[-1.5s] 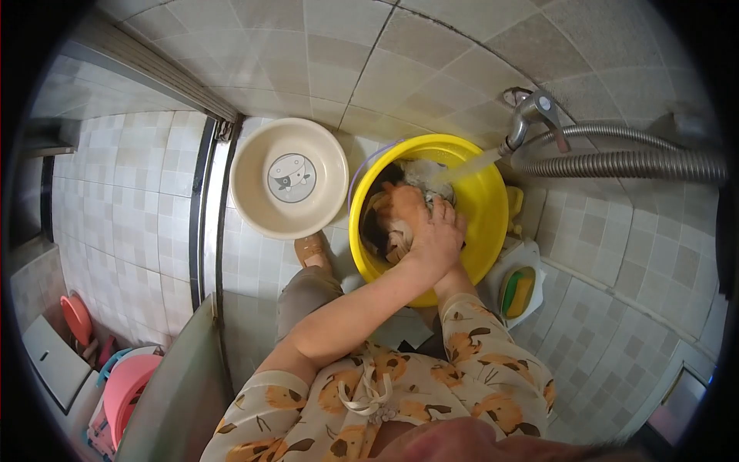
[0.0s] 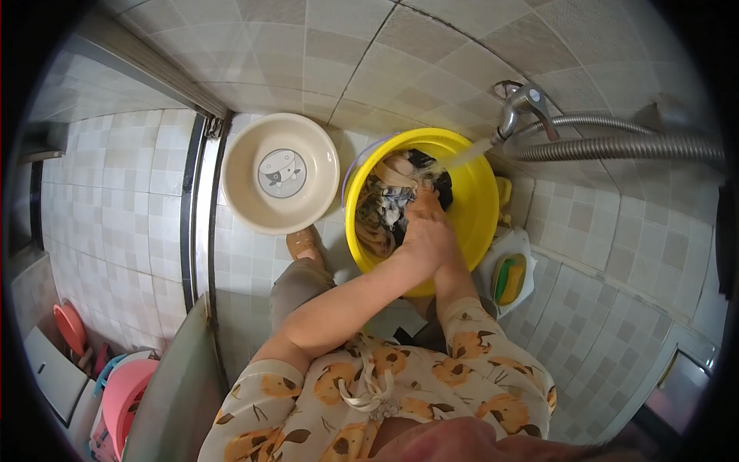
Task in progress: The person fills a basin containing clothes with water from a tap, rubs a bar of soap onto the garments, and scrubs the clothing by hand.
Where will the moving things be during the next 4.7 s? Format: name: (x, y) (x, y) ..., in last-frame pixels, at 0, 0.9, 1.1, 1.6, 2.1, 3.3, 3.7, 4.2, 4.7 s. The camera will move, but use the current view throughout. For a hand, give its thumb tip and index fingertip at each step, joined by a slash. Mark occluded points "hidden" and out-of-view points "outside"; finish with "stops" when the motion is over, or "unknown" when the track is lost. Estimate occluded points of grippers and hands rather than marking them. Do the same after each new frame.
beige underwear: (393, 173) (388, 176) (383, 186) (377, 188) (456, 206) (428, 166) (447, 197) (448, 194) (429, 191)
bunch of dark and patterned clothes: (398, 202) (415, 195) (414, 192) (406, 213) stops
left hand: (435, 242)/(435, 227) (439, 241)/(437, 225) (438, 244)/(437, 229) (437, 240)/(438, 226) (429, 226)/(424, 198) (415, 168)/(432, 172) (450, 167)/(462, 177) (408, 148)/(432, 179) (429, 167)/(441, 167)
right hand: (412, 195)/(415, 182) (387, 184)/(404, 185) (366, 210)/(378, 198) (374, 186)/(381, 179) (488, 199)/(477, 206) (428, 175)/(425, 181) (473, 174)/(451, 166) (429, 210)/(430, 200) (447, 159)/(450, 158)

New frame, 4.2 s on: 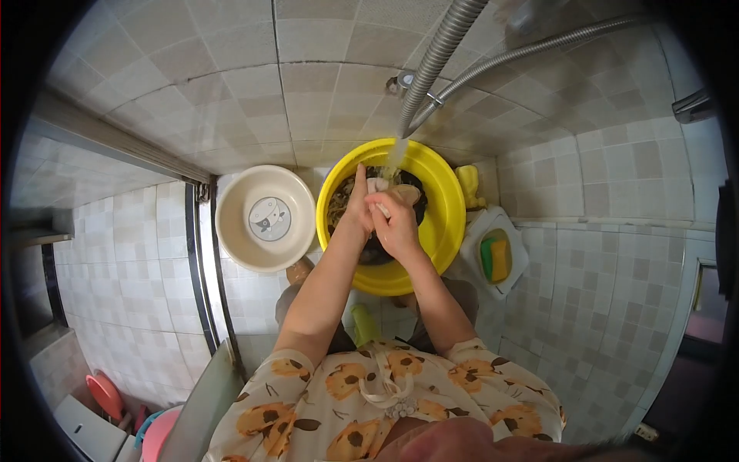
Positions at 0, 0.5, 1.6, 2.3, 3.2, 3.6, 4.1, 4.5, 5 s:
beige underwear: (393, 192) (379, 195) (395, 202) (384, 201) (409, 212) (424, 232) (424, 233) (413, 262) (427, 257)
left hand: (352, 165)/(378, 184) (371, 175)/(384, 172) (388, 209)/(373, 206) (384, 227)/(381, 204) (415, 239)/(409, 228) (401, 264)/(390, 231) (380, 239)/(381, 232) (419, 255)/(415, 244) (418, 247)/(415, 237)
right hand: (373, 208)/(371, 199) (382, 163)/(386, 161) (419, 214)/(420, 208) (402, 217)/(403, 214) (408, 233)/(404, 220) (440, 250)/(436, 243) (450, 249)/(448, 231) (423, 268)/(432, 239) (459, 238)/(450, 237)

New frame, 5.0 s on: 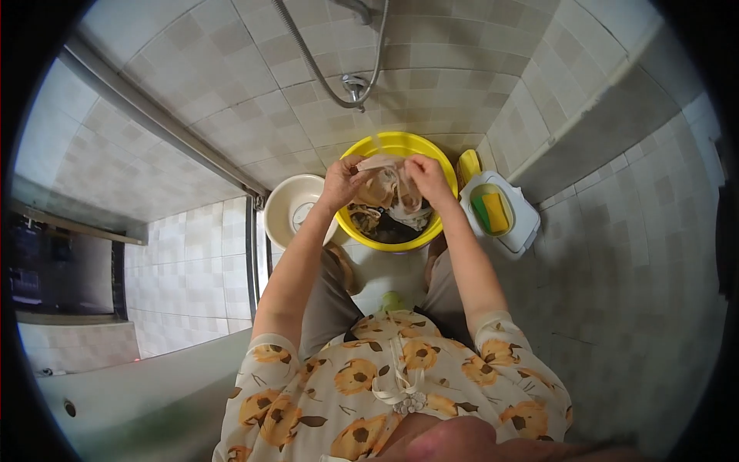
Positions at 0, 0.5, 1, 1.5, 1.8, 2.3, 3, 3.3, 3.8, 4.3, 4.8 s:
left hand: (370, 171)/(370, 167) (374, 196)/(377, 204) (353, 180)/(360, 189) (361, 147)/(369, 157) (373, 159)/(380, 169) (353, 198)/(348, 198) (350, 200)/(352, 201) (345, 198)/(349, 196) (346, 191)/(350, 193) (339, 187)/(338, 184) (340, 167)/(353, 163)
right hand: (406, 164)/(403, 168) (412, 146)/(406, 146) (432, 143)/(425, 140) (413, 177)/(416, 171) (408, 189)/(407, 185) (431, 146)/(422, 147) (453, 141)/(443, 139) (453, 140)/(443, 138) (452, 143)/(449, 140) (451, 152)/(441, 148) (428, 157)/(422, 164)

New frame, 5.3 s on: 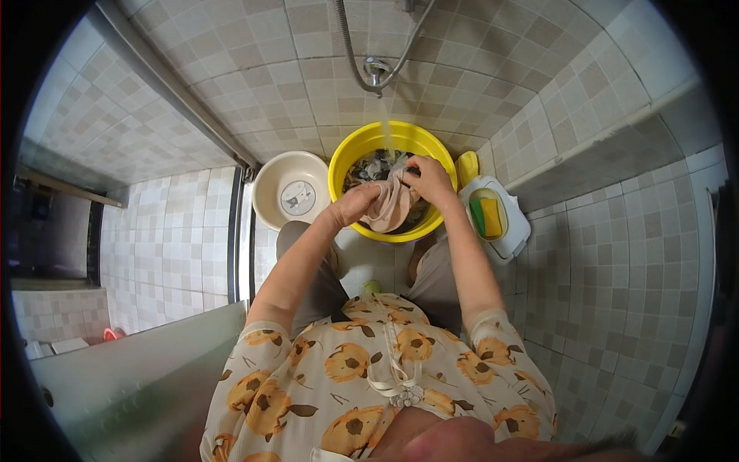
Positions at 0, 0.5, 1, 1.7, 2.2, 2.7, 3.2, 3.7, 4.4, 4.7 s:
beige underwear: (390, 203) (397, 218) (396, 205) (386, 185) (395, 175) (416, 177) (412, 171) (419, 172) (392, 184) (387, 186)
left hand: (382, 188)/(398, 189) (396, 208)/(409, 200) (379, 198)/(385, 182) (402, 156)/(396, 158) (394, 148)/(386, 150) (392, 144)/(383, 143) (397, 181)/(393, 157) (413, 162)/(416, 167) (395, 151)/(401, 159) (394, 155)/(397, 163)
right hand: (404, 174)/(410, 167) (417, 200)/(406, 200) (406, 186)/(396, 182) (398, 192)/(404, 173) (442, 151)/(436, 149) (436, 149)/(442, 141) (431, 144)/(427, 144) (435, 124)/(433, 126) (422, 178)/(415, 183) (402, 180)/(397, 179)

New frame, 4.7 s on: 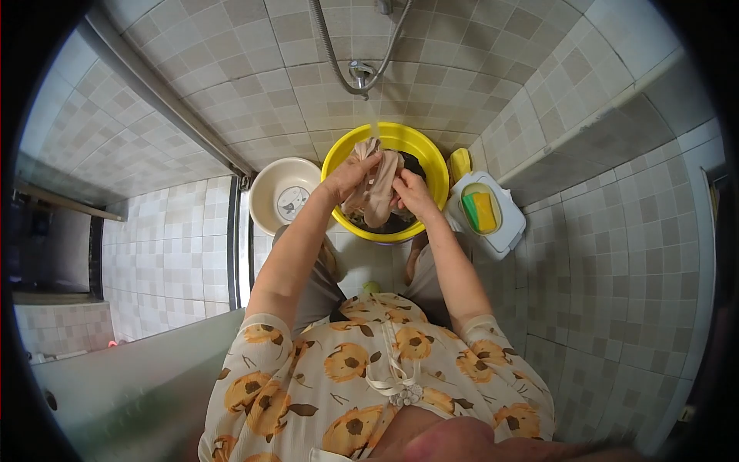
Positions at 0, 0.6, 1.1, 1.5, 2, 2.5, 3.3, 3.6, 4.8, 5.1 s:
beige underwear: (376, 185) (373, 195) (381, 189) (394, 185) (394, 183) (361, 187) (367, 205) (356, 192) (371, 186) (388, 188)
left hand: (381, 154)/(385, 161) (362, 169)/(366, 175) (388, 156)/(390, 163) (393, 174)/(397, 162) (381, 165)/(381, 148) (334, 164)/(368, 163) (372, 198)/(381, 195) (363, 187)/(371, 185) (366, 174)/(373, 171) (378, 182)/(389, 177)
right hand: (391, 178)/(387, 178) (392, 199)/(400, 198) (401, 183)/(395, 172) (404, 170)/(406, 149) (395, 154)/(396, 145) (345, 221)/(346, 201) (397, 143)/(401, 139) (367, 166)/(369, 163) (360, 108)/(366, 102) (427, 173)/(433, 163)

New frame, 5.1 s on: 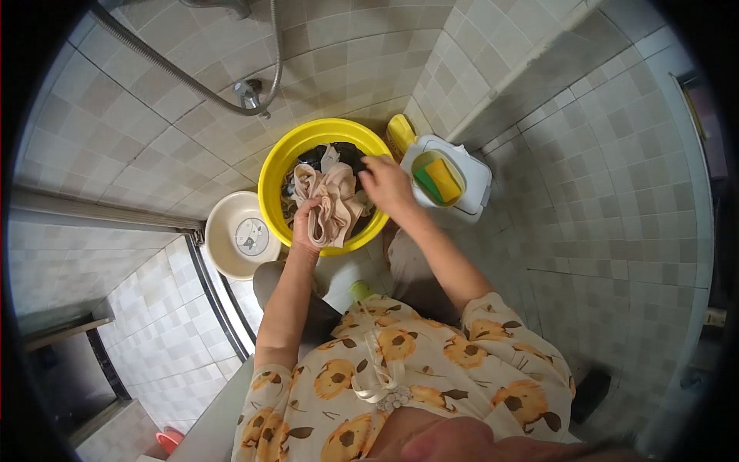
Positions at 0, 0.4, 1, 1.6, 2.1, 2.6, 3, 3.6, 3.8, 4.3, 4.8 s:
beige underwear: (330, 202) (370, 189) (348, 193) (343, 197) (304, 210) (289, 199) (287, 187) (310, 182) (309, 169) (300, 181) (309, 188)
yellow soap bar: (443, 180) (436, 171) (435, 168) (433, 170) (353, 177) (290, 173) (297, 168) (347, 134) (283, 198) (294, 182) (323, 182)
left hand: (317, 201)/(327, 190) (359, 184)/(370, 176) (334, 188)/(345, 177) (332, 192)/(343, 182) (275, 199)/(297, 183) (262, 192)/(289, 174) (261, 178)/(291, 158) (264, 177)/(293, 158) (264, 185)/(295, 162) (267, 181)/(303, 162) (282, 177)/(307, 164)
right hand: (364, 174)/(367, 159) (438, 185)/(445, 165) (437, 177)/(434, 161) (436, 165)/(432, 150) (359, 153)/(337, 151) (283, 175)/(281, 158) (293, 175)/(295, 157) (328, 142)/(333, 127) (281, 206)/(270, 180) (286, 181)/(289, 157) (316, 146)/(316, 149)

